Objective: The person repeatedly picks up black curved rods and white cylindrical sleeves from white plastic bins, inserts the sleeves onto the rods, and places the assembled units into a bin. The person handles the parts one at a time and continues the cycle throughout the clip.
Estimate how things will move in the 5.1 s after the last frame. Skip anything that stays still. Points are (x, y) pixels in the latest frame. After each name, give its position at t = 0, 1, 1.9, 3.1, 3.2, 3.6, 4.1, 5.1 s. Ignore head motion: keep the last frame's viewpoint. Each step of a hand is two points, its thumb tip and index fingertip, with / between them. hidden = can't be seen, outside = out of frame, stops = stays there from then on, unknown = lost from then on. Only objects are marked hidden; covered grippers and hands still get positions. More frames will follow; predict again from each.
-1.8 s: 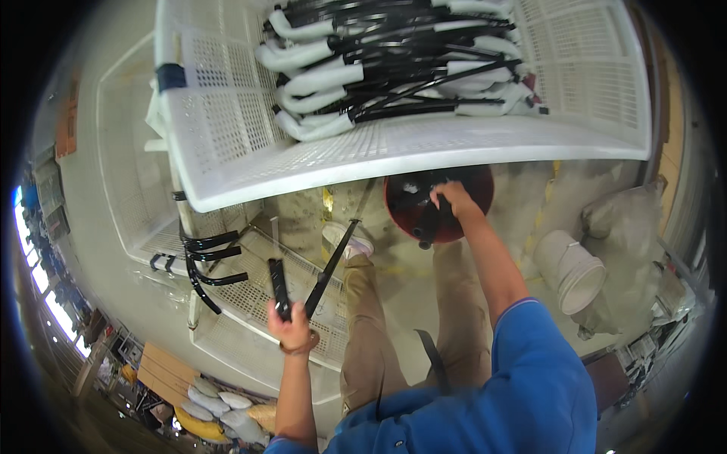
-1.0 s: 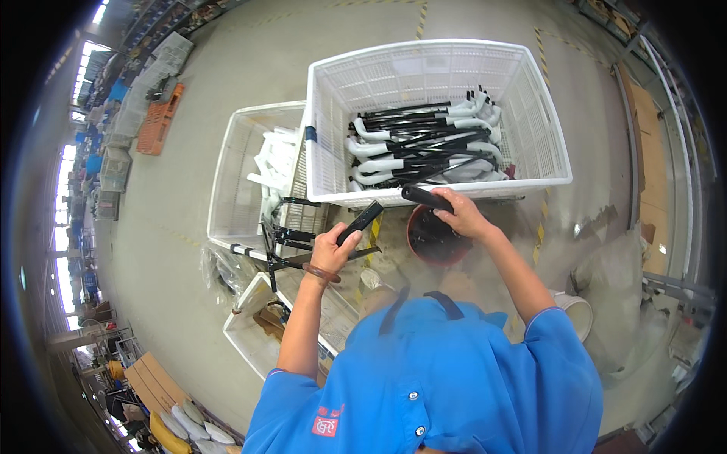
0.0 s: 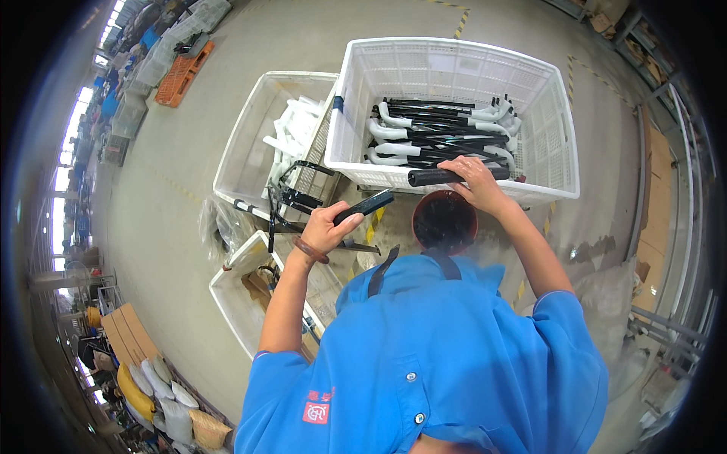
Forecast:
black curved metal rod: (350, 215) (391, 236) (293, 230) (292, 323) (297, 322) (285, 297) (234, 246) (220, 261)
black foam grip tube: (457, 176) (429, 227) (324, 137) (257, 323) (263, 324) (262, 297) (218, 226) (207, 227)
white foam sleeve: hidden hidden hidden (312, 151) (312, 151) (319, 161) (269, 121) (164, 182)
left hand: (358, 216)/(349, 219) (414, 255)/(394, 231) (310, 259)/(308, 263) (290, 314)/(292, 320) (296, 314)/(297, 320) (286, 290)/(287, 295) (242, 235)/(240, 240) (226, 242)/(228, 250)
right hand: (454, 185)/(441, 165) (429, 247)/(429, 229) (329, 152)/(327, 136) (319, 146)/(319, 146) (322, 148)/(319, 148) (334, 156)/(334, 156) (279, 125)/(278, 132) (220, 159)/(191, 137)

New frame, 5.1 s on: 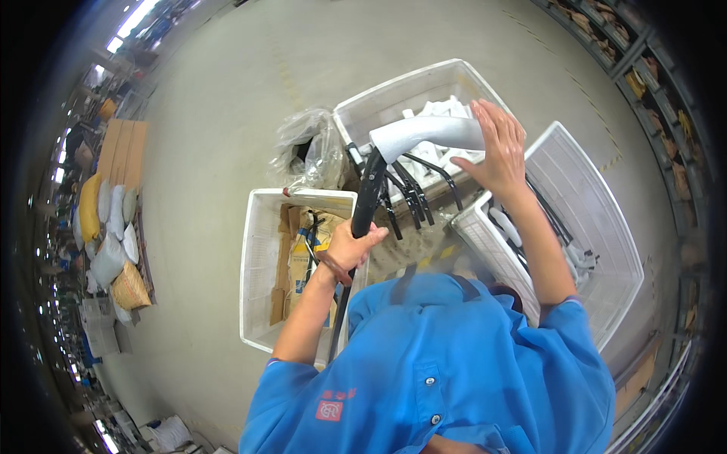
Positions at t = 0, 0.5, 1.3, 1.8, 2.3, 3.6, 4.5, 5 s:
black curved metal rod: (357, 241) (438, 286) (584, 226) (556, 226) hidden hidden hidden hidden
white foam sleeve: (429, 132) (500, 220) (600, 145) (537, 181) hidden hidden hidden hidden
black curved metal rod: (437, 170) (437, 170) (437, 170) (437, 170) (438, 179) (455, 291) (449, 294) (490, 307)
left hand: (384, 231)/(374, 235) (474, 261)/(459, 257) (576, 193)/(573, 181) (361, 278)/(359, 278) (379, 319)/(378, 322) (454, 295)/(453, 286) (463, 293)/(447, 287) (493, 317)/(488, 306)
right hand: (462, 154)/(474, 108) (521, 186)/(506, 167) (575, 241)/(576, 240) (555, 234)/(560, 224) (442, 193)/(449, 191) (492, 331)/(501, 325) (476, 318)/(478, 321) (510, 339)/(518, 331)

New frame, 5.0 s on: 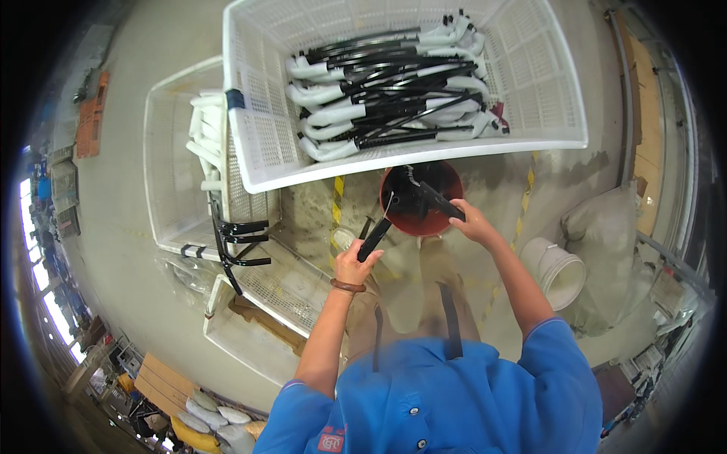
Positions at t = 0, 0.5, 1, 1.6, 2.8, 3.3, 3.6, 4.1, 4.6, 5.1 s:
black curved metal rod: (371, 241) (365, 307) (384, 351) (382, 409) outside (212, 402) (241, 367) (289, 360) (260, 346) (199, 340)
black foam grip tube: (441, 202) (498, 216) (508, 247) (490, 349) (269, 379) (169, 311) (220, 326) (280, 364) (256, 353) (192, 320)
white foam sleeve: hidden hidden hidden hidden hidden hidden hidden (244, 173) (235, 176) (183, 200)
left hand: (381, 250)/(366, 245) (372, 304)/(350, 282) (400, 318)/(375, 296) (408, 364)/(377, 340) (338, 426)/(334, 415) (230, 363)/(234, 359) (250, 345)/(254, 349) (302, 352)/(304, 359) (274, 341)/(275, 346) (218, 327)/(218, 331)
right hand: (451, 218)/(451, 199) (503, 229)/(496, 207) (480, 257)/(472, 241) (468, 380)/(469, 350) (263, 366)/(239, 368) (199, 348)/(194, 350) (183, 242)/(174, 242) (255, 177)/(256, 170) (231, 180)/(239, 177) (174, 196)/(177, 200)

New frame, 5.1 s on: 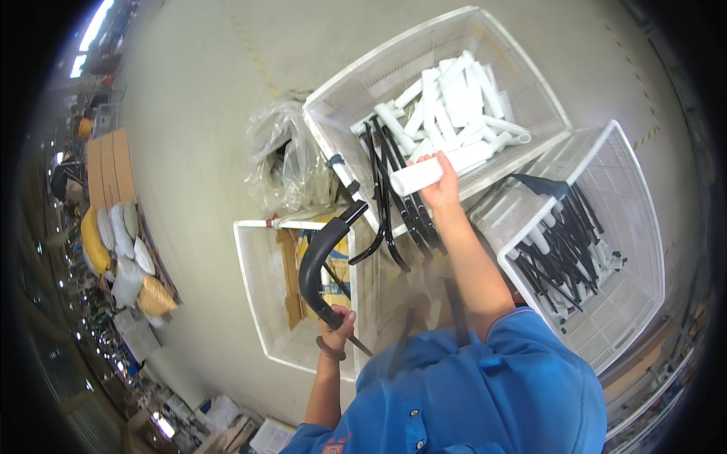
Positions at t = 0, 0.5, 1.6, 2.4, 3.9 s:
black curved metal rod: (336, 323) (347, 333) (373, 422) (622, 356) hidden
black foam grip tube: (310, 267) (339, 286) hidden hidden hidden
white foam sleeve: (441, 167) (363, 250) (402, 402) (692, 276) hidden
black curved metal rod: (409, 187) hidden hidden hidden (526, 275)
left hand: (354, 314)/(347, 316) (366, 325)/(359, 326) (412, 415)/(404, 403) (645, 353)/(654, 328) (372, 330)/(368, 325)
right hand: (439, 152)/(434, 155) (339, 246)/(336, 255) (411, 411)/(410, 419) (601, 352)/(601, 343) (549, 354)/(571, 345)

